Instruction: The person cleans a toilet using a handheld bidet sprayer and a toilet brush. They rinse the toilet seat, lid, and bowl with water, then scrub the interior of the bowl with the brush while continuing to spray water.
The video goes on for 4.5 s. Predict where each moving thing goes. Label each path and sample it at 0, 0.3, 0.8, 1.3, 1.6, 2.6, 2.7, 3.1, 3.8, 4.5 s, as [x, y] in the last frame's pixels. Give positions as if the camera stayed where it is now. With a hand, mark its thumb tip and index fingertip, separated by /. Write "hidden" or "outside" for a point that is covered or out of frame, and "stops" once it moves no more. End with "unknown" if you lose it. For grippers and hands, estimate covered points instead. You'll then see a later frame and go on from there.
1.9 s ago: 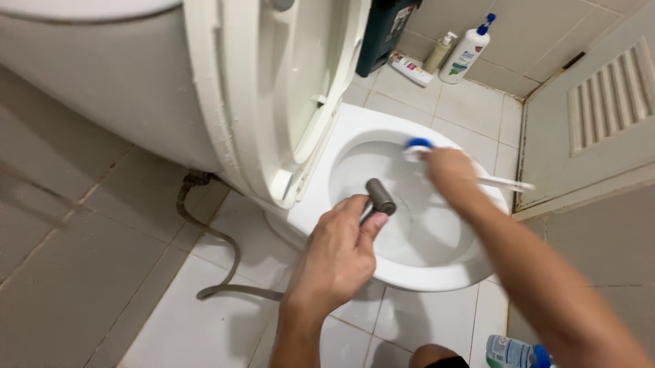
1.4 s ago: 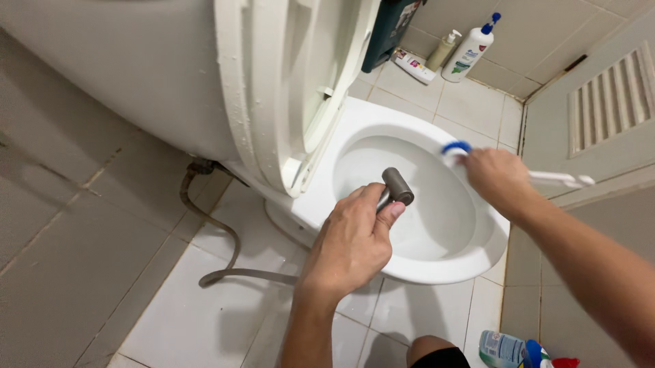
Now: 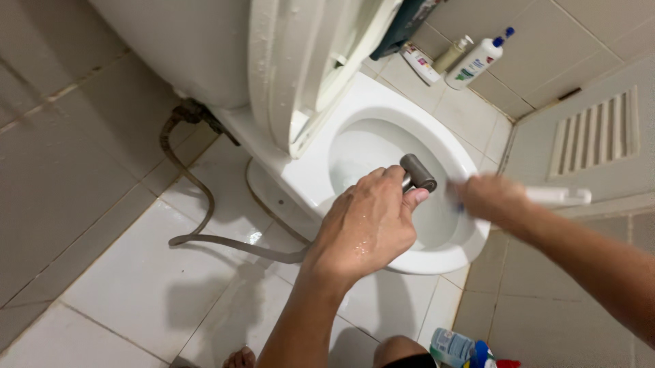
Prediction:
gray handheld bidet sprayer: [416, 174] [419, 170] [399, 189] [377, 177] [374, 174] [429, 220] [466, 257] [517, 306] [509, 254] [406, 152]
white toilet brush with blue bristles: [517, 195] [535, 192] [517, 252] [436, 235] [402, 243] [481, 326] [518, 330] [519, 303] [517, 230] [467, 157]
left hand: [420, 193]/[401, 196] [419, 189]/[401, 196] [392, 189]/[373, 211] [373, 176]/[357, 196] [370, 173]/[347, 198] [430, 224]/[412, 238] [461, 259]/[439, 270] [523, 312]/[492, 315] [514, 263]/[487, 268] [409, 156]/[394, 167]
right hand: [464, 195]/[448, 182] [483, 209]/[468, 199] [460, 242]/[450, 233] [399, 219]/[388, 217] [387, 233]/[383, 190] [465, 298]/[479, 267] [497, 301]/[514, 278] [506, 280]/[519, 260] [492, 199]/[497, 179] [442, 129]/[443, 107]

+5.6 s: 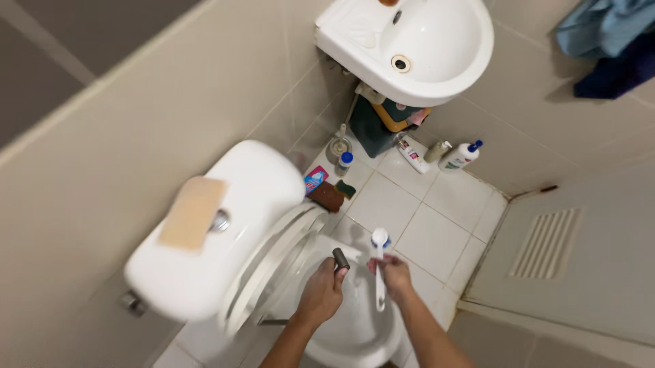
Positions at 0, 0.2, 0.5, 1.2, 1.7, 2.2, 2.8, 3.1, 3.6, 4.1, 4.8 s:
gray handheld bidet sprayer: [340, 260] [339, 247] [318, 267] [324, 268] [308, 308] [315, 314] [290, 308] [289, 308] [290, 299] [309, 317] [363, 358]
white toilet brush with blue bristles: [380, 268] [392, 247] [396, 217] hidden hidden hidden hidden hidden hidden hidden hidden
beige sponge pad: [192, 213] [192, 213] [192, 213] [192, 213] [192, 213] [192, 213] [192, 213] [161, 228] [318, 285] [340, 312] [370, 350]
left hand: [342, 268]/[335, 270] [340, 255]/[333, 263] [318, 272]/[315, 268] [326, 272]/[321, 277] [304, 317]/[302, 315] [314, 321]/[310, 321] [287, 317]/[292, 311] [281, 321]/[286, 316] [285, 308]/[289, 305] [300, 323]/[305, 319] [359, 366]/[355, 362]
right hand: [379, 256]/[377, 253] [385, 248]/[389, 245] [390, 220]/[400, 215] [437, 318]/[434, 332] [324, 282]/[315, 287] [317, 281]/[310, 278] [207, 234]/[214, 207] [178, 214]/[173, 189] [333, 275]/[335, 263] [316, 315]/[324, 296] [371, 335]/[373, 326]

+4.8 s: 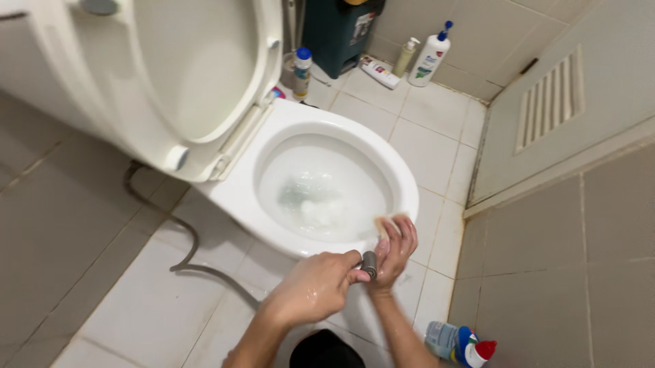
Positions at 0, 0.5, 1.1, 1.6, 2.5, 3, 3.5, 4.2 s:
gray handheld bidet sprayer: [368, 265] [417, 237] [339, 138] [266, 130] [236, 124] [235, 149] [228, 158] [334, 234]
beige sponge pad: [385, 227] hidden hidden hidden hidden [281, 130] [265, 154] hidden
left hand: [362, 277]/[353, 277] [414, 247]/[400, 248] [339, 147]/[333, 159] [265, 137]/[262, 148] [233, 132]/[235, 138] [229, 151]/[227, 159] [222, 158]/[225, 163] [326, 233]/[316, 246]
right hand: [375, 238]/[377, 222] [424, 195]/[419, 191] [358, 103]/[367, 112] [297, 88]/[305, 87] [241, 143]/[253, 130] [265, 120]/[296, 127] [234, 166]/[267, 145] [343, 229]/[348, 231]

